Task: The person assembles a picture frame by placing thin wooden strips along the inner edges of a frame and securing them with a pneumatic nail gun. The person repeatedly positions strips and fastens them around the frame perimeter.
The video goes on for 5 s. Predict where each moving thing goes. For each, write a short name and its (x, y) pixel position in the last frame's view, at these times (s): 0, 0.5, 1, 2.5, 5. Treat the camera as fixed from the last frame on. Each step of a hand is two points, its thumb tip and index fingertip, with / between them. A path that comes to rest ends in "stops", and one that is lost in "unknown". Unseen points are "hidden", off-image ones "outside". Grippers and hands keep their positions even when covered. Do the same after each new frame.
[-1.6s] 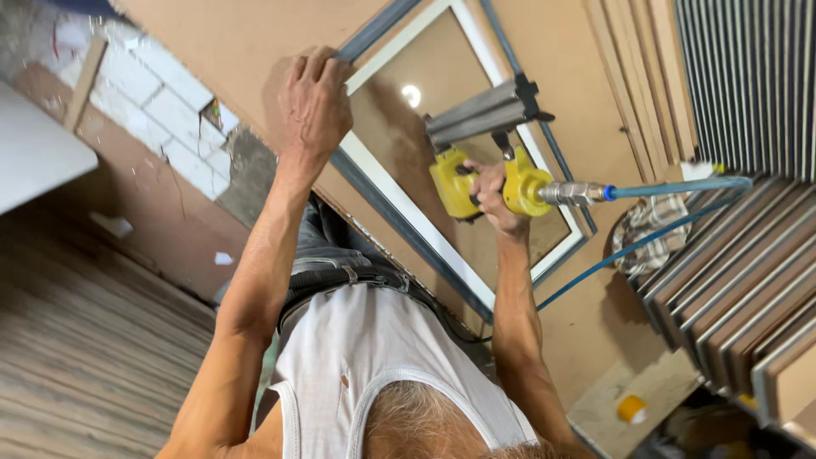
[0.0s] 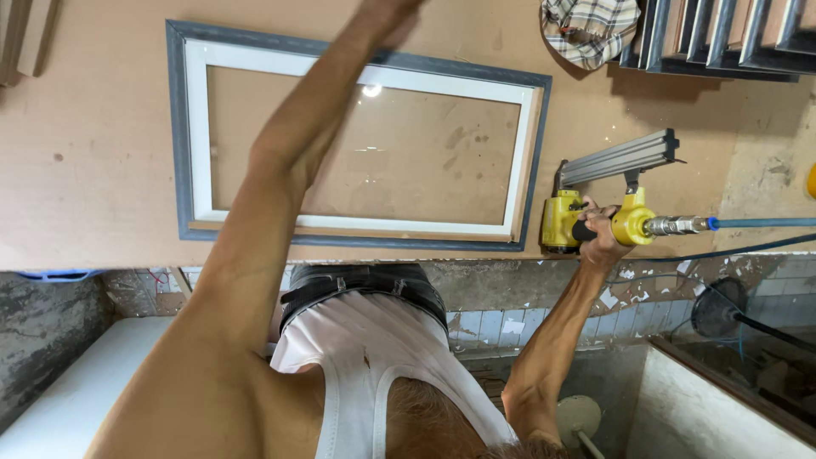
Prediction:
yellow pneumatic nail gun: (602, 204) (617, 215) (623, 209) (602, 215) (356, 113)
thin wooden strip: hidden hidden (411, 9) (296, 64) hidden
right hand: (597, 218)/(610, 212) (621, 224)/(632, 222) (625, 219)/(628, 224) (592, 234)/(601, 230) (374, 143)/(376, 136)

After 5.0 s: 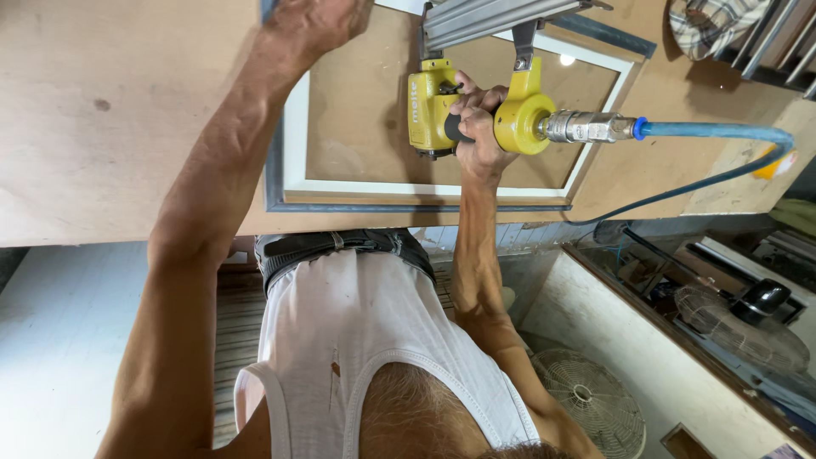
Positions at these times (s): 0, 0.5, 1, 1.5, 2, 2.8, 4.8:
yellow pneumatic nail gun: (482, 92) (466, 88) (620, 177) (640, 160) (643, 168) stops
gray and white glazed picture frame: (440, 108) (440, 108) (445, 107) (460, 98) (366, 50) hidden hidden
thin wooden strip: hidden hidden (510, 16) outside outside hidden hidden
right hand: (473, 113)/(481, 110) (469, 125)/(482, 117) (627, 196)/(638, 192) (649, 169)/(644, 170) (482, 149)/(480, 134) outside outside

